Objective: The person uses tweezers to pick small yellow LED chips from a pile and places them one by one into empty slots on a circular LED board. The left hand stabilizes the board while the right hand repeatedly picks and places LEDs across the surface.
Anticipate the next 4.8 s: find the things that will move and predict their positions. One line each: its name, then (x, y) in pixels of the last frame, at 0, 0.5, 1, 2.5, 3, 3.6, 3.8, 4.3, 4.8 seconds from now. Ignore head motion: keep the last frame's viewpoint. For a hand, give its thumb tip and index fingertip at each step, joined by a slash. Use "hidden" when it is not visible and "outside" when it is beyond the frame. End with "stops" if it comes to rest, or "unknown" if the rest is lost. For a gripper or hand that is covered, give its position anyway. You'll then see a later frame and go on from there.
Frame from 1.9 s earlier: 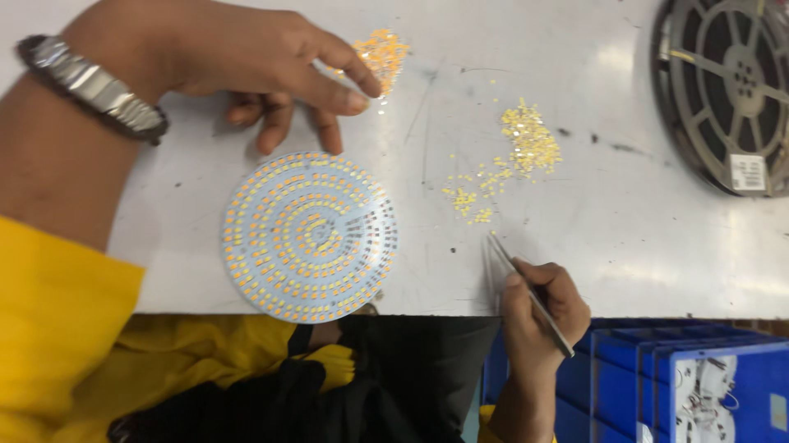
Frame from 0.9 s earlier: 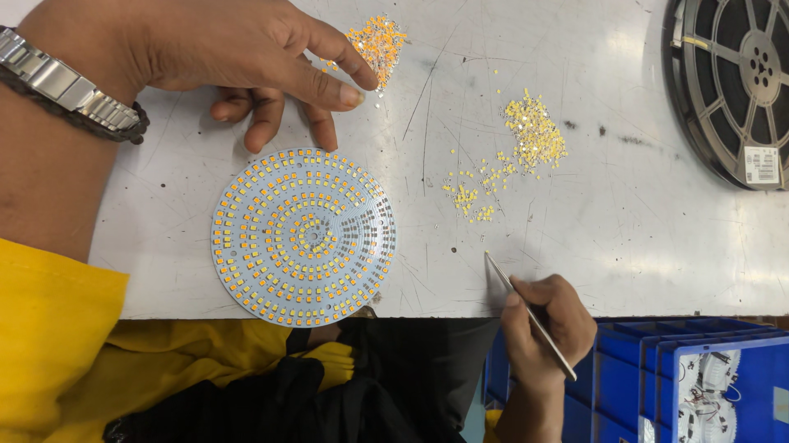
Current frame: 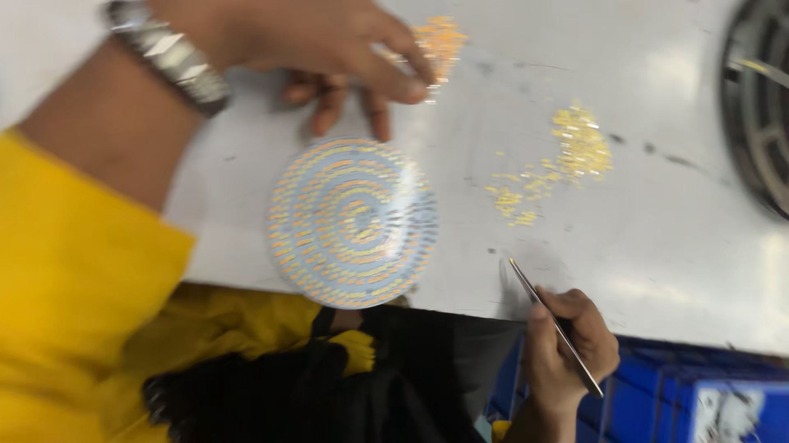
metal tweezers: (556, 327) (481, 328) (581, 273) (522, 315) (482, 326) (566, 295) (558, 289) (489, 306) (468, 285)
left hand: (411, 100)/(405, 78) (427, 89)/(424, 78) (418, 102)/(418, 83) (419, 97)/(423, 88) (420, 97)/(419, 85) (421, 108)/(419, 85) (420, 109)/(416, 84) (425, 97)/(424, 83) (427, 100)/(418, 84)
right hand: (538, 294)/(543, 292) (451, 301)/(464, 297) (568, 245)/(566, 243) (500, 291)/(503, 286) (451, 307)/(461, 297) (547, 269)/(548, 264) (540, 264)/(545, 259) (460, 285)/(468, 277) (433, 273)/(443, 256)

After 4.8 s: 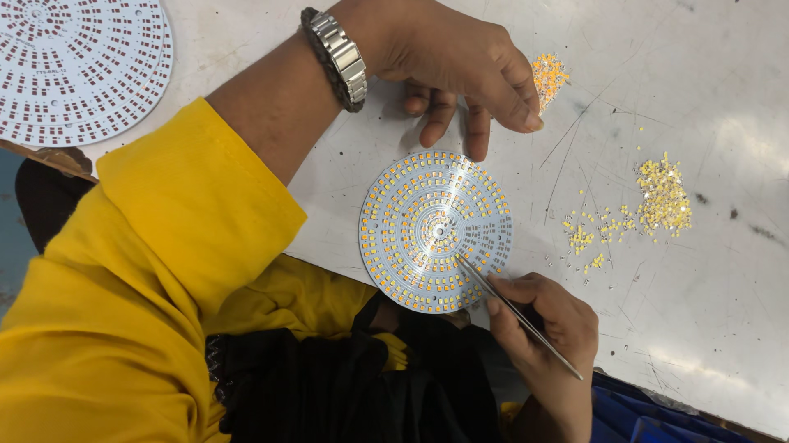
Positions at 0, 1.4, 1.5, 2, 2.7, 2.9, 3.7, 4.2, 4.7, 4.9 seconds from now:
metal tweezers: (520, 317) (604, 321) (604, 326) (606, 329) (541, 337) (532, 345) (628, 349) (619, 343) (543, 358) (552, 347)
right hand: (486, 298)/(498, 283) (585, 298)/(590, 289) (582, 303)/(588, 292) (583, 306)/(589, 295) (508, 311)/(518, 306) (503, 317)/(513, 311) (610, 320)/(612, 315) (601, 315)/(603, 307) (516, 329)/(525, 323) (520, 326)/(530, 318)

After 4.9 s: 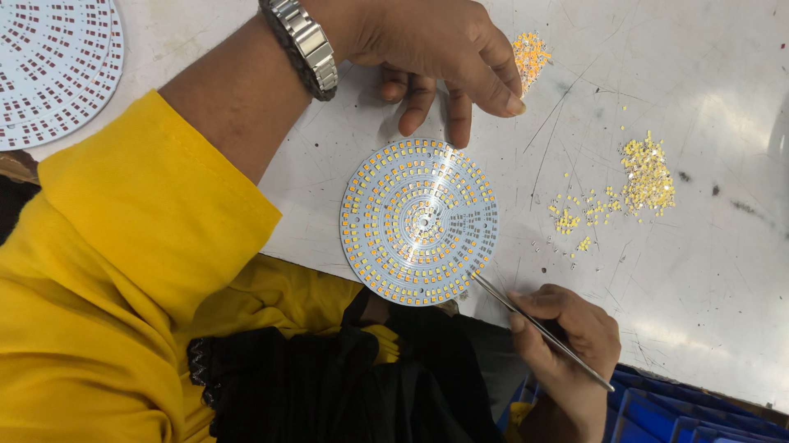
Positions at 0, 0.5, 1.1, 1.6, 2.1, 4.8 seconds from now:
metal tweezers: (542, 331) (574, 340) (614, 327) (611, 323) (540, 324) (613, 325)
right hand: (510, 311)/(519, 303) (538, 313)/(542, 304) (595, 301)/(598, 292) (592, 301)/(597, 290) (511, 305)/(518, 300) (587, 304)/(596, 294)

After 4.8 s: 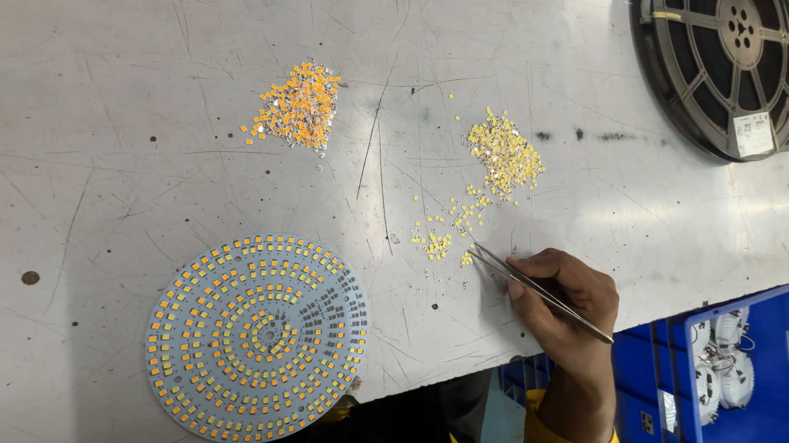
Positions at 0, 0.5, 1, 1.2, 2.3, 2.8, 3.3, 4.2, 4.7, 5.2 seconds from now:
metal tweezers: (542, 294) (541, 294) (539, 298) (477, 327) (558, 260) (554, 275) (561, 272) (460, 302) (372, 311) (402, 270)
right hand: (513, 283)/(517, 269) (510, 281)/(513, 268) (506, 281)/(505, 277) (446, 321)/(447, 306) (535, 247)/(534, 237) (527, 260)/(529, 247) (531, 257)/(530, 247) (417, 303)/(415, 285) (350, 321)/(348, 292) (378, 269)/(370, 249)

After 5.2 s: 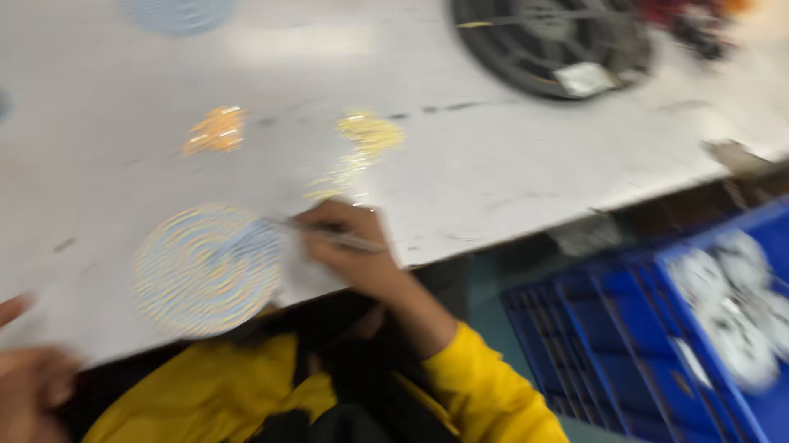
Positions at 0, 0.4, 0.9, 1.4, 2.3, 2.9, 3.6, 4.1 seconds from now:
metal tweezers: (330, 235) (393, 196) (370, 200) (445, 223) (442, 246) (441, 255) (438, 252) (385, 294)
round LED board with yellow and orange chips: (207, 269) (207, 269) (208, 241) (228, 215) (212, 226) stops
left hand: (22, 338)/outside (42, 342)/(21, 290) (103, 184)/(101, 158) (193, 83)/(211, 99) (177, 124)/(206, 140) (183, 128)/(204, 140) (185, 128)/(203, 142) (192, 114)/(210, 129)
right hand: (311, 236)/(301, 223) (415, 199)/(408, 216) (395, 200)/(382, 211) (447, 222)/(438, 232) (423, 234)/(428, 228) (418, 243)/(423, 237) (418, 243)/(420, 236) (367, 286)/(369, 275)

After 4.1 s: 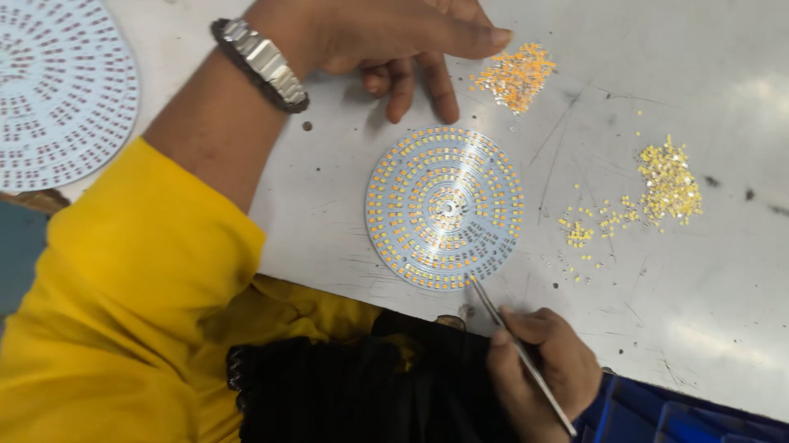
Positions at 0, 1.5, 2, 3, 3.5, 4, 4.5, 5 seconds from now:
metal tweezers: (521, 354) (601, 349) (603, 348) (498, 339) (604, 343) (600, 337) (511, 307) (587, 323)
left hand: (499, 40)/(474, 52) (484, 54)/(465, 62) (490, 52)/(472, 59) (495, 46)/(476, 53) (479, 57)/(463, 65) (488, 54)/(473, 59) (505, 51)/(485, 50) (498, 48)/(482, 54)
right hand: (505, 328)/(516, 321) (587, 320)/(593, 312) (583, 314)/(584, 312) (481, 308)/(494, 305) (591, 315)/(595, 307) (587, 307)/(591, 301) (489, 280)/(495, 271) (568, 296)/(572, 287)

